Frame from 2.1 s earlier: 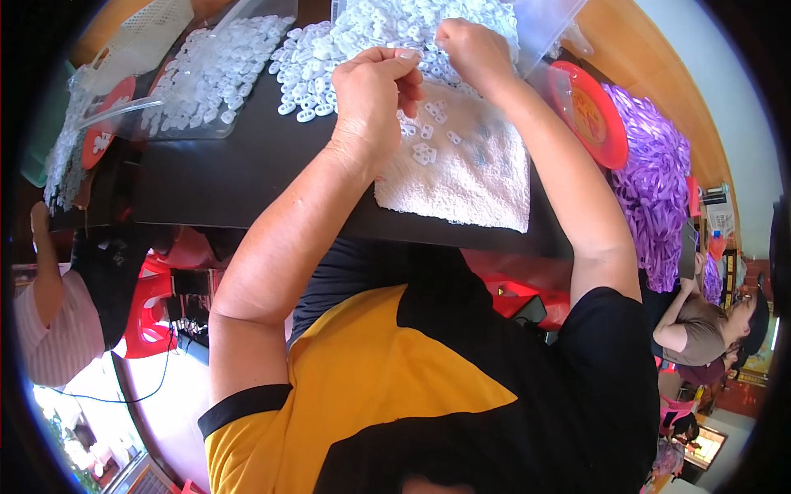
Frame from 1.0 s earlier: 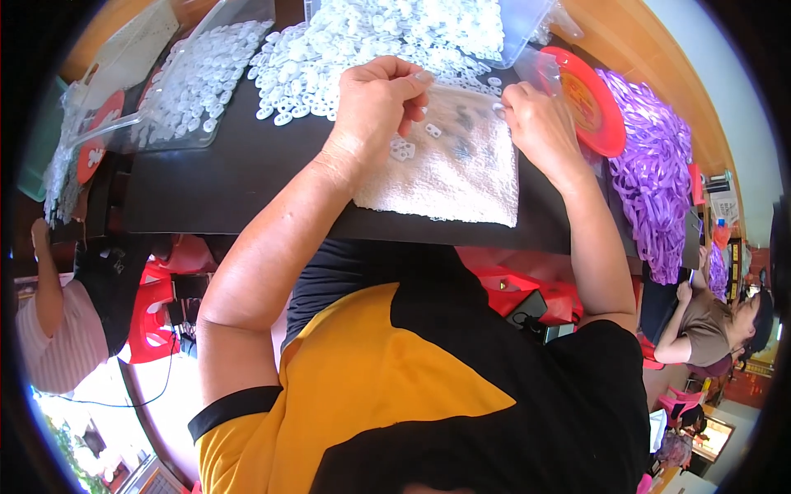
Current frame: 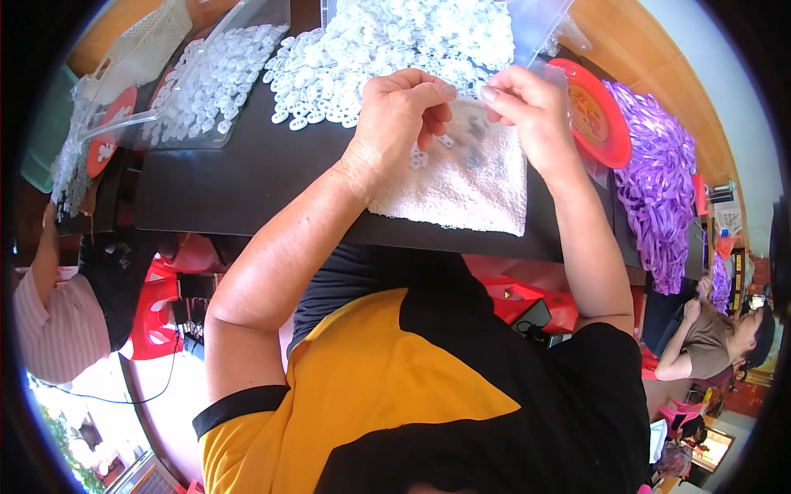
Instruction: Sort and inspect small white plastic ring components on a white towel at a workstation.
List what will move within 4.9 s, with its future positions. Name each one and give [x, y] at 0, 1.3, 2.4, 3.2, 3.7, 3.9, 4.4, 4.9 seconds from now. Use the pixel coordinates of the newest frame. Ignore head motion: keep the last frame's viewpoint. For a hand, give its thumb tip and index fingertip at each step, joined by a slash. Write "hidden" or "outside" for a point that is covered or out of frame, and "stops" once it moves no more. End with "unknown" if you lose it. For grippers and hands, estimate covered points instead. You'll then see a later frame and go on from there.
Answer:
small white plastic ring: [480, 90] [465, 100] hidden [481, 84] [472, 88] [467, 90] [468, 98] [470, 96]
right hand: [487, 91]/[491, 97] [474, 100]/[468, 106] [504, 118]/[500, 115] [491, 80]/[484, 83] [482, 83]/[476, 84] [476, 86]/[468, 88] [482, 94]/[473, 97] [478, 92]/[476, 100]

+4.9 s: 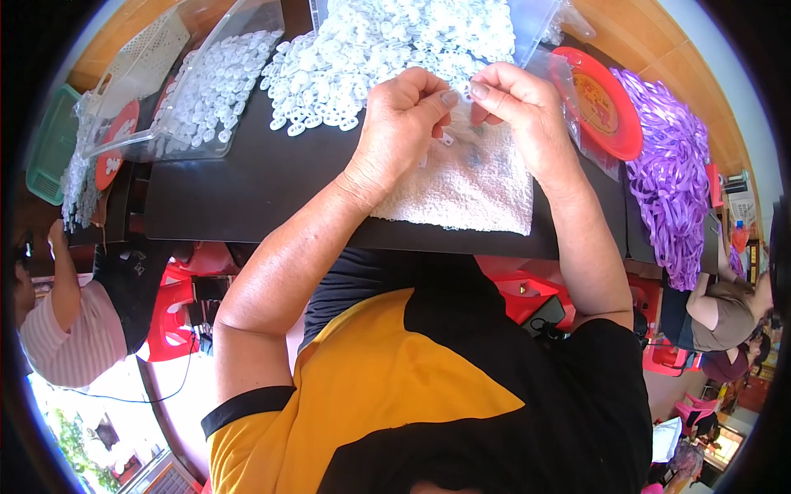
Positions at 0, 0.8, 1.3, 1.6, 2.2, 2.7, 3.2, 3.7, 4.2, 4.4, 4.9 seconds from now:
small white plastic ring: [466, 91] [465, 97] [464, 91] [462, 89] [457, 92] [453, 92] [552, 121] [552, 139] stops
left hand: [453, 96]/[450, 102] [457, 99]/[454, 106] [454, 96]/[453, 103] [456, 97]/[453, 104] [455, 100]/[452, 107] [449, 97]/[450, 105] [452, 91]/[456, 91] [480, 110]/[487, 112] [450, 117]/[452, 114] stops
right hand: [473, 87]/[472, 95] [475, 94]/[472, 101] [472, 85]/[466, 96] [472, 85]/[467, 93] [466, 92]/[468, 99] [463, 91]/[459, 93] [553, 117]/[556, 117] [559, 142]/[566, 145] [559, 150]/[562, 150] [558, 152]/[560, 149] [553, 141]/[559, 143]

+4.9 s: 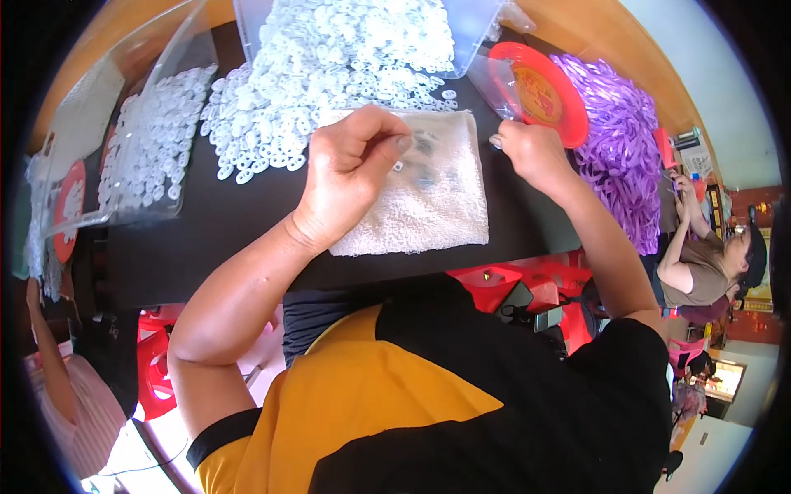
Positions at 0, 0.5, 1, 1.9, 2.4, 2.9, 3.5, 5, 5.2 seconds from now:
small white plastic ring: [497, 141] [430, 142] [417, 137] [425, 136] hidden hidden hidden hidden hidden
left hand: [401, 143]/[406, 139] [428, 166]/[423, 135] [424, 160]/[412, 130] [420, 152]/[420, 125] [139, 56]/[131, 56] [256, 93]/[253, 86] [282, 110]/[286, 96] [425, 123]/[423, 113] [417, 120]/[418, 110]
right hand: [503, 141]/[509, 143] [432, 133]/[444, 152] [425, 127]/[425, 146] [437, 125]/[427, 139] [437, 108]/[428, 127] [439, 101]/[433, 121] [441, 104]/[434, 122] [443, 110]/[432, 115] [439, 112]/[430, 119]

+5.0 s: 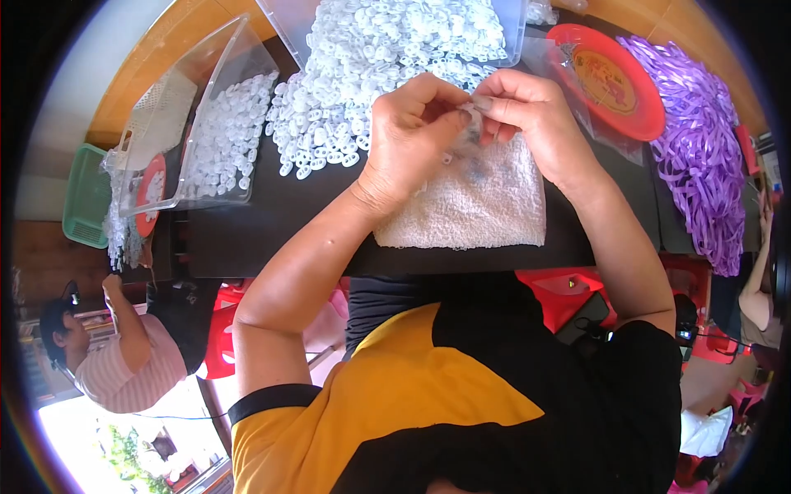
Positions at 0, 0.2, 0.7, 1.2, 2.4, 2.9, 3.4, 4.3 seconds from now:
small white plastic ring: [467, 107] [461, 104] [469, 104] [468, 104] [470, 98] [491, 119] [474, 97] [442, 89]
small white plastic ring: hidden hidden hidden hidden hidden [374, 64] [394, 52] [527, 112]
left hand: [467, 115]/[463, 105] [459, 112]/[459, 102] [464, 112]/[465, 106] [462, 105]/[464, 105] [464, 100]/[463, 103] [488, 127]/[488, 123] [471, 102]/[473, 97] [443, 89]/[444, 93]
right hand: [483, 100]/[475, 106] [478, 102]/[472, 110] [478, 99]/[476, 113] [481, 101]/[475, 108] [400, 48]/[393, 43] [380, 65]/[371, 62] [397, 51]/[390, 45] [541, 114]/[529, 108]

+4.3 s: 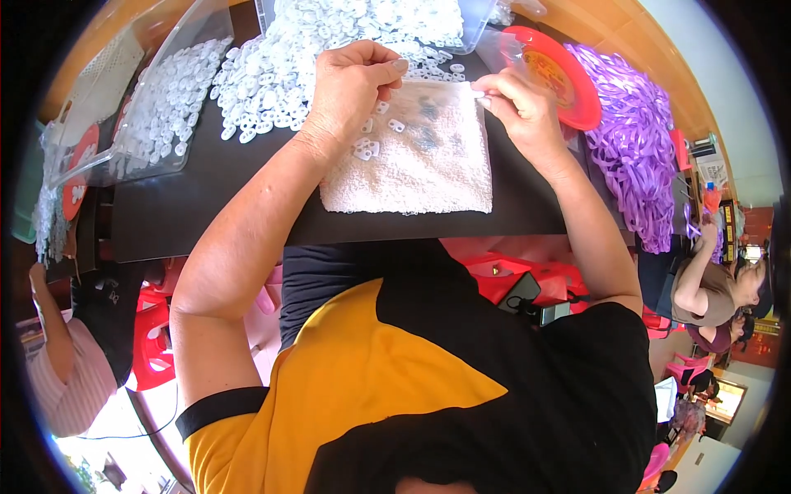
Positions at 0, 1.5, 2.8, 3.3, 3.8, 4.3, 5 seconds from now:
small white plastic ring: [404, 63] [408, 63] [415, 72] [415, 61] [423, 67] [421, 66] [414, 68]
right hand: [491, 98]/[481, 90] [484, 135]/[478, 135] [460, 90]/[455, 84] [424, 61]/[433, 61] [431, 60]/[436, 57] [434, 64]/[441, 58] [426, 66]/[433, 63]

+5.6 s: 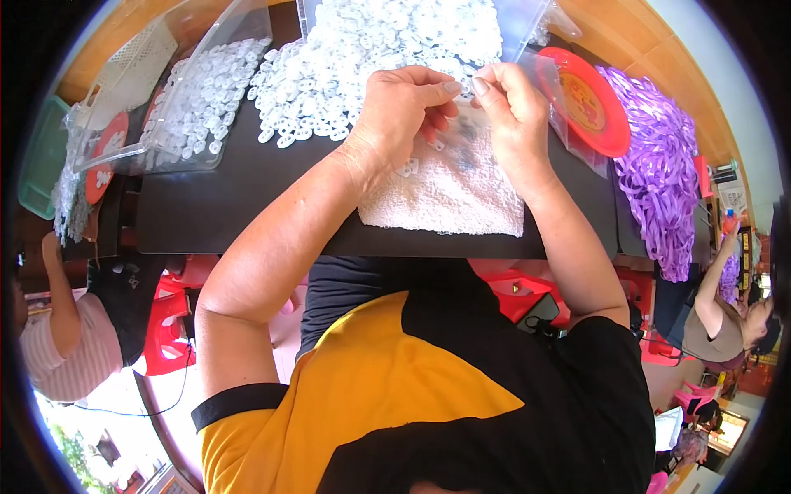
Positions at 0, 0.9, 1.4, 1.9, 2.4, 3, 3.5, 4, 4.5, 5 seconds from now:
left hand: [456, 84]/[457, 91] [455, 87]/[451, 95] [452, 86]/[450, 96] [453, 86]/[451, 94] [455, 86]/[452, 94] [456, 88]/[454, 98] [457, 87]/[454, 97] [462, 87]/[460, 96] [467, 91]/[464, 99] [468, 96]/[465, 102]
right hand: [476, 86]/[483, 82] [497, 68]/[493, 70] [510, 130]/[512, 127] [499, 93]/[502, 89] [470, 82]/[471, 83] [473, 82]/[471, 78] [484, 82]/[477, 68] [475, 87]/[470, 73] [487, 82]/[476, 80] [484, 85]/[474, 89]

